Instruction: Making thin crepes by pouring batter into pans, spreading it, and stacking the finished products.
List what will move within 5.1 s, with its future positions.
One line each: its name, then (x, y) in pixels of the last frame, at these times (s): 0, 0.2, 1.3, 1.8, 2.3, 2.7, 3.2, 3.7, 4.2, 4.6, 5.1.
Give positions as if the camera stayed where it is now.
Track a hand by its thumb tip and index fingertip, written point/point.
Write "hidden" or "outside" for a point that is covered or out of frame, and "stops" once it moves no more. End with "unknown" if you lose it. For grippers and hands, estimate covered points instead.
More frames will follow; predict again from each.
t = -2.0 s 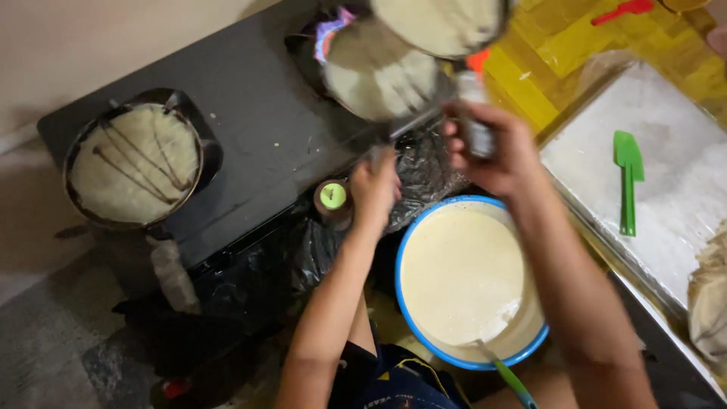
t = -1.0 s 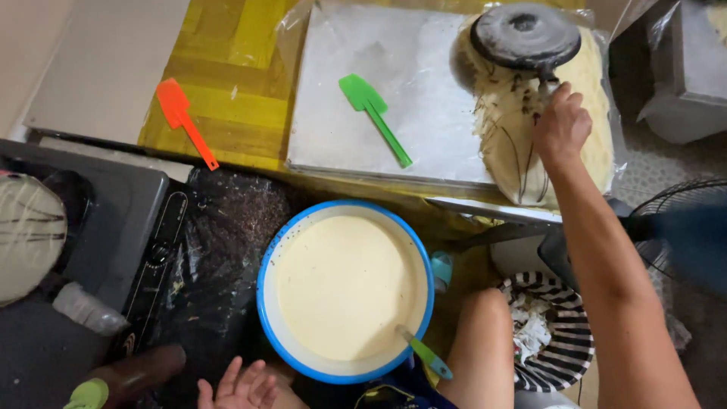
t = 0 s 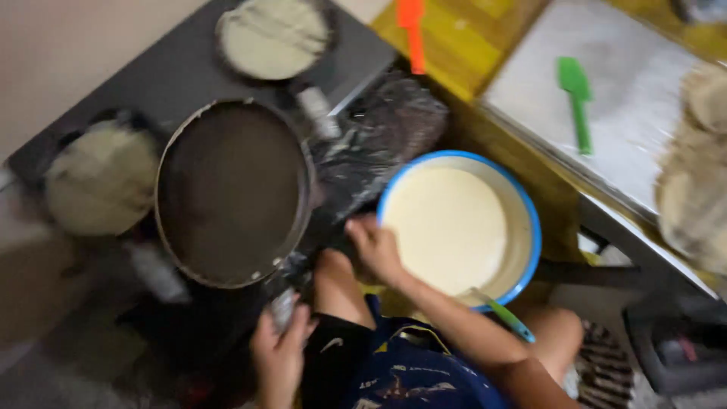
black crepe pan with wrapped handle: (234, 193) (154, 266) (449, 249) (171, 243) (399, 224) (413, 230) (421, 212) (406, 200) (449, 185) (467, 242) (481, 240)
chocolate squeeze bottle with green cap: (293, 187) (295, 189) (516, 323) (314, 175) (300, 175) stops
metal ladle with green handle: (495, 308) (495, 308) (495, 308) (495, 308) (488, 284) (530, 269) (489, 264) (489, 236) (484, 256) (507, 251) (529, 256)
left hand: (306, 316)/(299, 303) (250, 361)/(251, 362) (414, 323)/(403, 335) (277, 343)/(270, 343) (376, 315)/(370, 324) (376, 289)/(353, 296) (385, 258)/(378, 274) (371, 255)/(377, 277) (424, 255)/(426, 272) (431, 285)/(415, 294) (423, 297)/(415, 306)
right hand: (346, 236)/(354, 230) (293, 221)/(313, 164) (509, 312)/(524, 300) (309, 200)/(326, 158) (509, 290)/(515, 293) (572, 286)/(572, 282) (549, 304)/(542, 271) (539, 268)/(531, 234) (541, 304)/(537, 270) (546, 305)/(548, 278) (559, 313)/(568, 282)

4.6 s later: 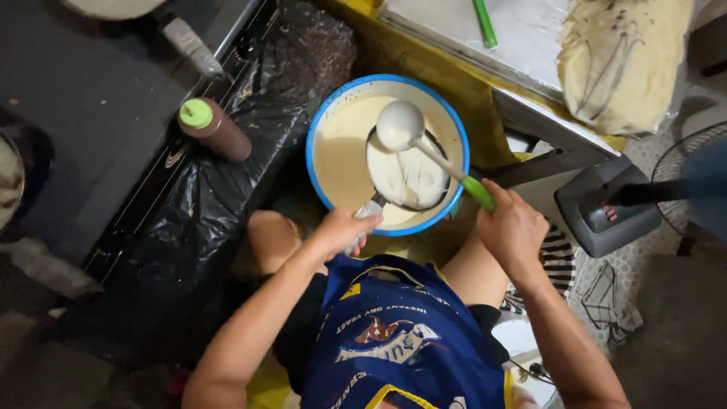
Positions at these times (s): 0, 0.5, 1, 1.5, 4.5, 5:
black crepe pan with wrapped handle: (408, 168) (421, 163) (397, 156) (377, 161) hidden hidden
black crepe pan with wrapped handle: (9, 182) (9, 182) (9, 182) (9, 182) (625, 25) (627, 11)
metal ladle with green handle: (440, 159) (458, 157) (444, 200) (428, 217) (427, 240) (427, 240)
left hand: (382, 218)/(369, 231) (376, 231)/(372, 243) (333, 215)/(316, 204) (329, 218)/(326, 217) unknown
right hand: (489, 209)/(487, 184) (501, 213)/(504, 182) (479, 223)/(473, 209) (455, 228)/(458, 226) (631, 85)/(658, 71) (634, 94)/(663, 56)

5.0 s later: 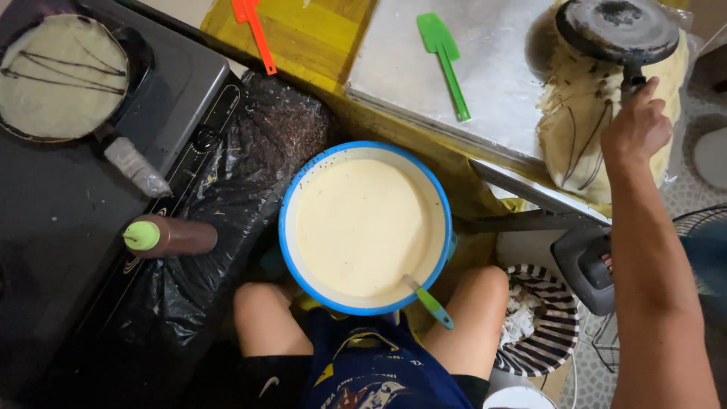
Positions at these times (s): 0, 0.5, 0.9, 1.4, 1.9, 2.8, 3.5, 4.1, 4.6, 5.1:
black crepe pan with wrapped handle: (618, 30) (600, 29) (273, 124) (251, 163) (239, 184) (101, 235) (287, 251) (362, 248) (9, 368) (266, 230)
chocolate squeeze bottle with green cap: (171, 236) (171, 236) (171, 236) (171, 236) (171, 236) hidden (372, 271) (442, 307) (213, 234) (177, 228)
metal ladle with green handle: (424, 297) (424, 297) (424, 297) (424, 297) (424, 297) (424, 297) (424, 297) hidden hidden (411, 249)
thin crepe with chocolate lines: (620, 35) (620, 35) (620, 35) (596, 73) (587, 64) hidden (549, 142) stops
right hand: (634, 117)/(661, 77) (595, 118)/(595, 108) (400, 234)/(367, 260) (637, 106)/(643, 114) (642, 75)/(648, 80) (326, 227)/(329, 181) (367, 287)/(363, 233) (427, 308)/(445, 269) (222, 259)/(218, 221) (415, 252)/(422, 252)

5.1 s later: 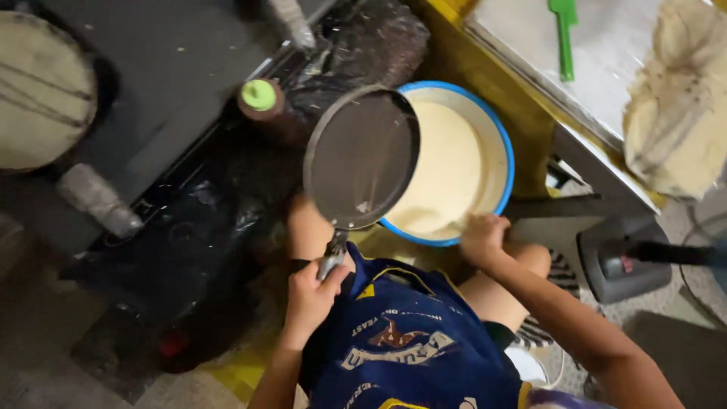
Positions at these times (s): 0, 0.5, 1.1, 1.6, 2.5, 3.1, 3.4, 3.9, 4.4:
black crepe pan with wrapped handle: (361, 157) (426, 186) (432, 166) (408, 151) (469, 193) (461, 181) (466, 187) (459, 191) (415, 140)
metal ladle with green handle: (457, 227) (528, 214) (487, 194) (485, 170) (501, 194) (532, 202) (494, 228) (469, 250) (474, 265)
left hand: (346, 270)/(340, 276) (379, 248)/(355, 259) (389, 212)/(383, 231) (383, 228)/(389, 245) (415, 247)/(398, 258) (404, 242)/(393, 253) (388, 236)/(371, 233) (383, 235)/(371, 226) (366, 221)/(357, 226)
right hand: (462, 230)/(469, 231) (573, 237)/(571, 240) (534, 247)/(538, 217) (527, 226)/(535, 198) (526, 250)/(536, 230) (551, 259)/(565, 240) (520, 263)/(525, 249) (486, 267)/(485, 265) (375, 176)/(381, 160)

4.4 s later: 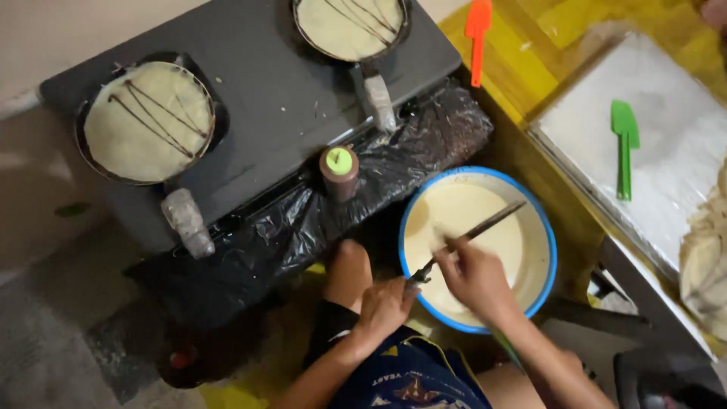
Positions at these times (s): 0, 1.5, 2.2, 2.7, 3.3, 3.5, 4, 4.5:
black crepe pan with wrapped handle: (350, 23) outside outside (351, 163) (365, 242) (452, 277) (495, 289) (200, 196)
black crepe pan with wrapped handle: (483, 227) (363, 39) stops
chocolate squeeze bottle with green cap: (340, 173) (340, 173) (340, 173) (392, 217) (464, 277) (517, 304) (567, 394) (378, 200)
metal ladle with green handle: (507, 347) (507, 347) (507, 347) (507, 347) (507, 347) (507, 347) (507, 347) (528, 336)
left hand: (416, 288)/(405, 289) (385, 245)/(413, 280) (492, 318)/(482, 323) (416, 314)/(406, 287) (361, 341)/(350, 358) (413, 354)/(397, 361) (441, 360)/(427, 368) (308, 334)/(302, 335)
right hand: (440, 252)/(446, 237) outside outside (429, 270)/(412, 277) (430, 275)/(456, 232) (492, 321)/(506, 281) (546, 376)/(572, 355) (363, 220)/(389, 181)

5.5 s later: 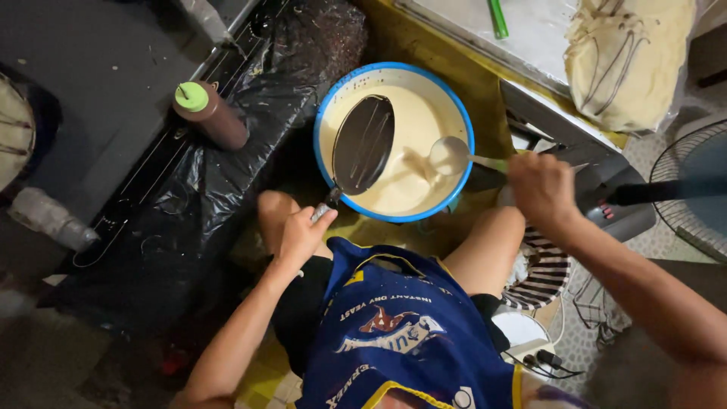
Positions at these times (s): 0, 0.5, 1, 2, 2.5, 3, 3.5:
black crepe pan with wrapped handle: (363, 145) (374, 134) (350, 115) (413, 162) (429, 153) (391, 137) (383, 149)
metal ladle with green handle: (479, 161) (441, 156) (432, 106) (443, 154) (436, 158) (451, 181) (430, 205)
left hand: (336, 214)/(314, 228) (339, 186)/(335, 205) (322, 180)/(330, 204) (376, 223)/(363, 233) (382, 231)/(375, 242) (337, 210)/(319, 207) (334, 210)/(326, 214)
right hand: (526, 176)/(522, 174) (500, 196)/(501, 167) (489, 153)/(484, 124) (491, 206)/(495, 181) (484, 210)/(491, 184) (488, 212)/(488, 196) (447, 220)/(447, 211)

